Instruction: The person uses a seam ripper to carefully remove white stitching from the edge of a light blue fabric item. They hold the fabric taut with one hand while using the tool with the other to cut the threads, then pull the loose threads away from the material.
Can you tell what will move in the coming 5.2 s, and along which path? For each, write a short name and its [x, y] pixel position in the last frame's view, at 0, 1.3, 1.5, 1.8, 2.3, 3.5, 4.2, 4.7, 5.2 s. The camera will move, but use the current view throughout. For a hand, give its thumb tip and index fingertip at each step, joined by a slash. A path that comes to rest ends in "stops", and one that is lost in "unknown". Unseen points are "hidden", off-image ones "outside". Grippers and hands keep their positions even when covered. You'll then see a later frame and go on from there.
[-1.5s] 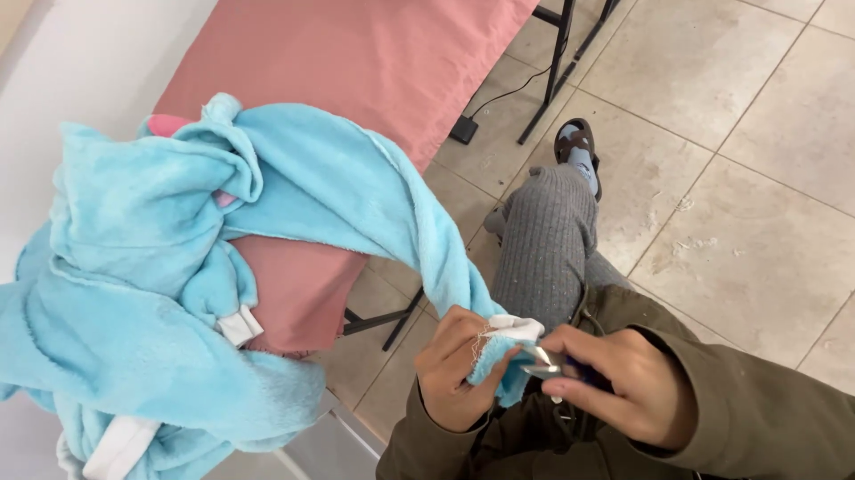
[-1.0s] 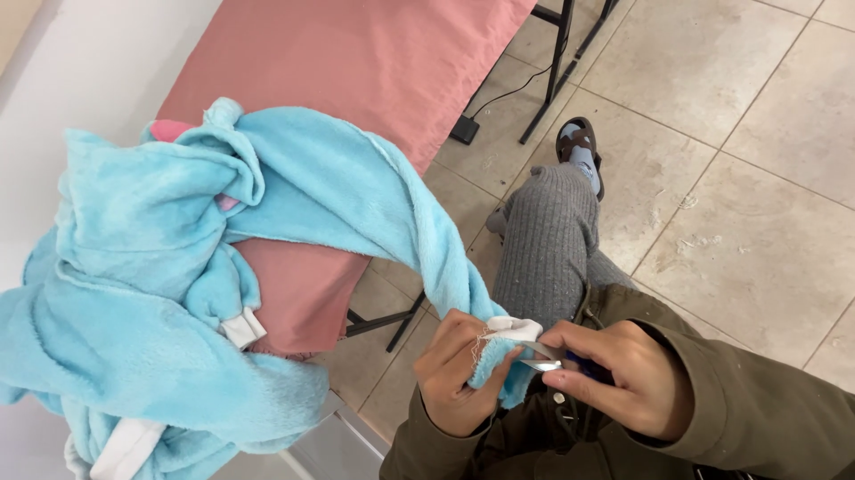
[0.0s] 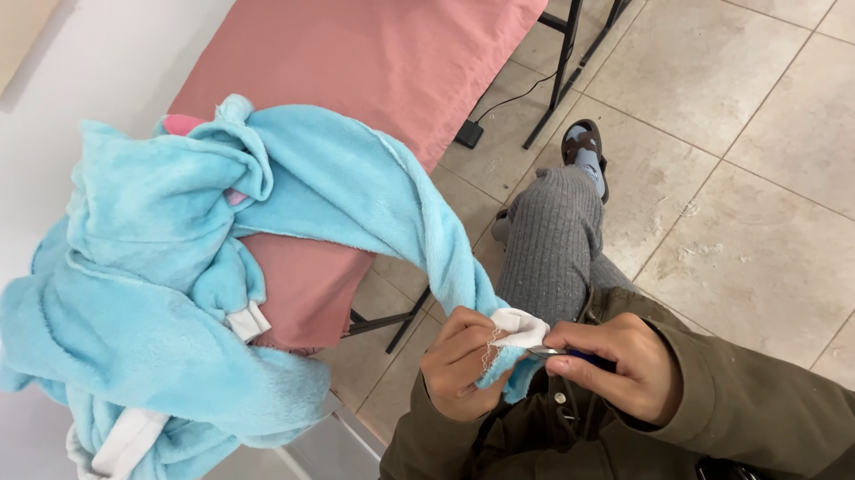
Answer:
blue-handled thread snips: [569, 353] [569, 359] [570, 358] [571, 359] [574, 359] [576, 368] [579, 295] [576, 301] [570, 312]
white fabric cuff: [518, 327] [521, 329] [519, 329] [520, 330] [524, 327] [529, 330] [538, 328] [542, 319] [536, 318]
left hand: [522, 350]/[518, 336] [525, 353]/[520, 339] [522, 353]/[519, 338] [516, 358]/[508, 347] [520, 360]/[516, 348] [526, 370]/[521, 362] [530, 361]/[518, 349] [486, 330]/[484, 325] [487, 313]/[491, 312]
right hand: [556, 364]/[547, 363] [558, 372]/[549, 359] [558, 374]/[550, 364] [559, 374]/[553, 369] [560, 370]/[546, 371] [566, 381]/[566, 385] [548, 352]/[530, 276] [540, 323]/[542, 307] [531, 337]/[527, 315]

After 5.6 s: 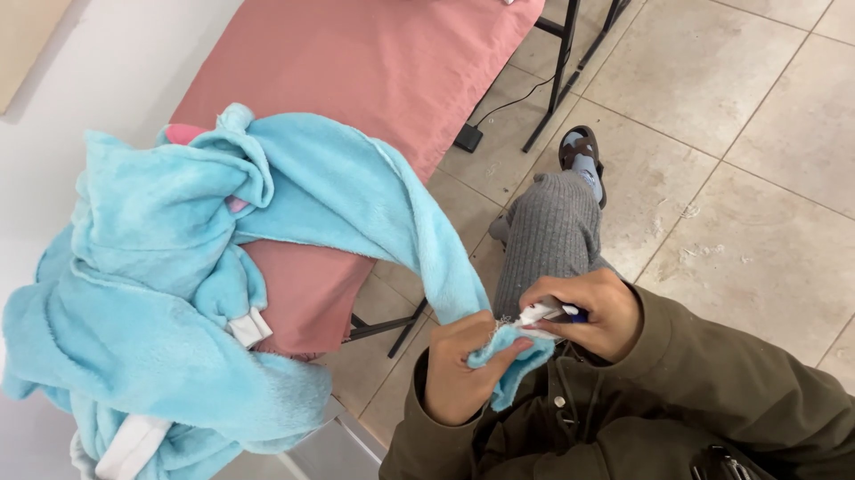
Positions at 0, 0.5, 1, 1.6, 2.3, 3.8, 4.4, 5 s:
blue-handled thread snips: [573, 313] [515, 298] [579, 355] [576, 355] [562, 354] [557, 362] stops
white fabric cuff: [538, 315] [531, 337] [519, 319] [520, 320] [529, 329] stops
left hand: [526, 346]/[500, 351] [540, 352]/[535, 338] [527, 347]/[519, 331] [521, 351]/[519, 335] [533, 363]/[537, 340] [536, 365]/[530, 365] [532, 363]/[534, 356] [532, 362]/[534, 356]
right hand: [537, 327]/[525, 307] [511, 329]/[497, 330] [565, 372]/[553, 349] [562, 373]/[553, 353] [567, 359]/[579, 384] [562, 368]/[561, 387] [569, 366]/[592, 394] [571, 365]/[593, 393]

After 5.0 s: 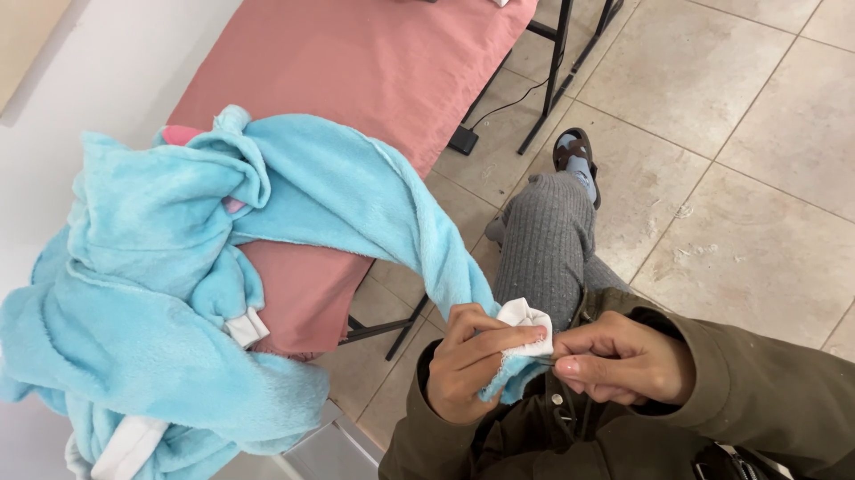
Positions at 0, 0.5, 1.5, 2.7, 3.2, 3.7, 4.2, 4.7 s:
blue-handled thread snips: [553, 357] [555, 359] [564, 305] [566, 306] [505, 293] [568, 359] [563, 356] [567, 350]
left hand: [527, 359]/[528, 353] [536, 367]/[522, 368] [526, 361]/[503, 345] [528, 360]/[522, 350] [519, 354]/[505, 356] [510, 351]/[503, 346] [515, 350]/[505, 349] [518, 359]/[510, 355]
right hand: [566, 360]/[589, 388] [569, 363]/[589, 389] [539, 349]/[514, 282] [534, 343]/[532, 332] [501, 304]/[495, 300] [552, 389]/[542, 354] [550, 374]/[542, 360] [552, 364]/[548, 366]

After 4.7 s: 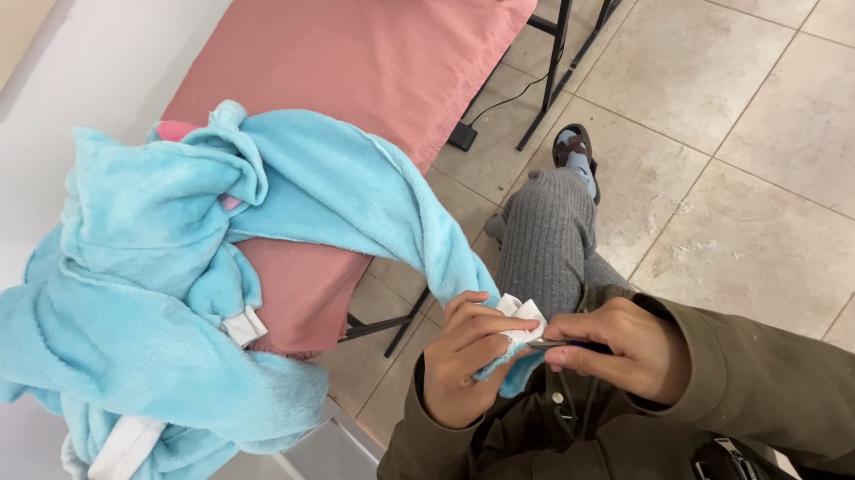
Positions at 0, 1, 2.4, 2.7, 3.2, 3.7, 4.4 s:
blue-handled thread snips: [569, 344] [569, 347] [568, 358] [563, 303] [583, 282] [554, 327] [501, 291]
white fabric cuff: [521, 317] [524, 316] [524, 310] [542, 326] [540, 291] [526, 314] [525, 342]
left hand: [520, 353]/[513, 349] [523, 351]/[519, 351] [517, 346]/[515, 351] [516, 350]/[515, 340] [495, 319]/[494, 311] [524, 337]/[515, 324] [525, 347]/[520, 335]
right hand: [555, 358]/[550, 361] [553, 359]/[557, 366] [555, 376]/[558, 365] [543, 359]/[509, 293] [548, 302]/[546, 283] [545, 327]/[520, 305] [501, 312]/[481, 303]

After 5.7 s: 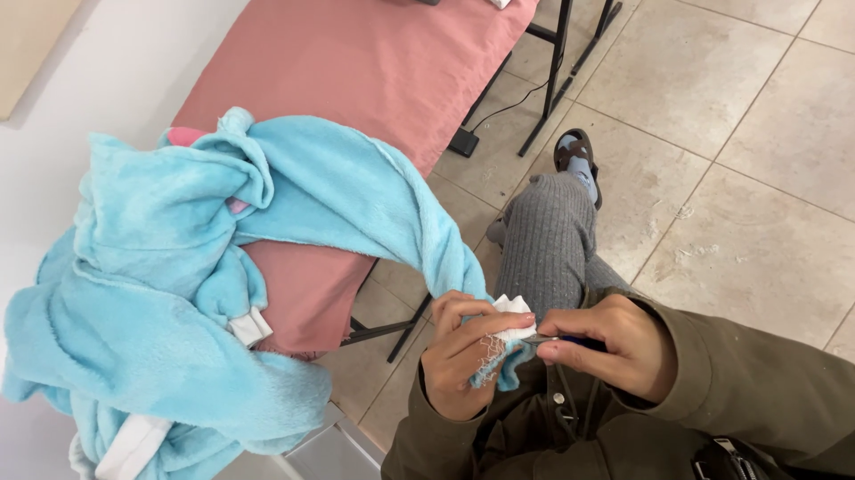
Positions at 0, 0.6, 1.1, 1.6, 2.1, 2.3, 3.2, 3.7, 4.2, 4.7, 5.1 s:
light blue fleece garment: [216, 259] [217, 260] [216, 259] [217, 258] [218, 261] [223, 261] [205, 271] [225, 266] [226, 219] [231, 226] [232, 215]
blue-handled thread snips: [564, 340] [562, 345] [562, 349] [557, 346] [557, 346] [560, 349] [576, 281] hidden hidden hidden hidden
white fabric cuff: [514, 317] [514, 315] [516, 317] [517, 316] [515, 317] [520, 317] [564, 318] [647, 248] [606, 258] [580, 265] [598, 261]
loose white thread: hidden hidden hidden hidden hidden hidden [507, 323] [563, 279] [558, 263] [553, 252] [555, 238]
left hand: [516, 342]/[517, 335] [515, 349]/[510, 350] [516, 351]/[513, 349] [515, 349]/[509, 354] [518, 349]/[511, 352] [518, 349]/[512, 355] [501, 339]/[493, 335] [527, 321]/[523, 314] [549, 255]/[549, 251] [550, 241]/[548, 236] [536, 225]/[535, 227]
right hand: [547, 354]/[542, 353] [548, 354]/[548, 364] [551, 358]/[555, 373] [549, 353]/[559, 371] [549, 353]/[561, 370] [553, 356]/[565, 370] [549, 316]/[538, 303] [646, 240]/[640, 225] [854, 186]/outside [557, 268]/[556, 266] [574, 261]/[573, 259]

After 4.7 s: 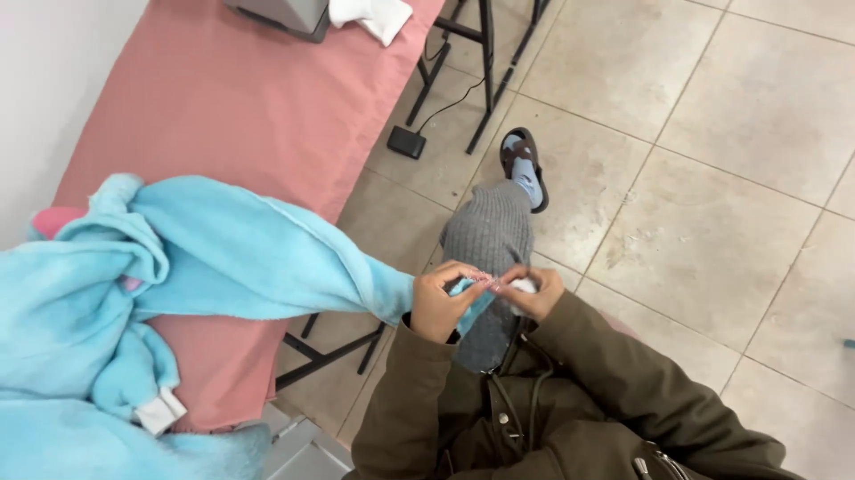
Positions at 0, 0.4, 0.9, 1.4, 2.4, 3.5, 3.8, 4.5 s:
light blue fleece garment: [123, 309] [121, 297] [118, 303] [117, 291] [112, 302] stops
white fabric cuff: [522, 285] [537, 284] [582, 270] [581, 289] [578, 330] hidden hidden hidden
loose white thread: [492, 281] [490, 271] [567, 332] hidden hidden hidden hidden hidden
left hand: [483, 280]/[480, 274] [465, 269]/[465, 269] [557, 378]/[555, 375] [468, 305]/[457, 283] [524, 370]/[528, 364] [418, 341]/[419, 335] [437, 339]/[434, 328] [501, 331]/[506, 327]
right hand: [500, 291]/[500, 287] [514, 286]/[513, 283] [555, 266]/[556, 261] [761, 222]/[769, 227] [557, 329]/[542, 320] [782, 196]/[780, 195] [727, 175]/[730, 159] [600, 245]/[593, 237]

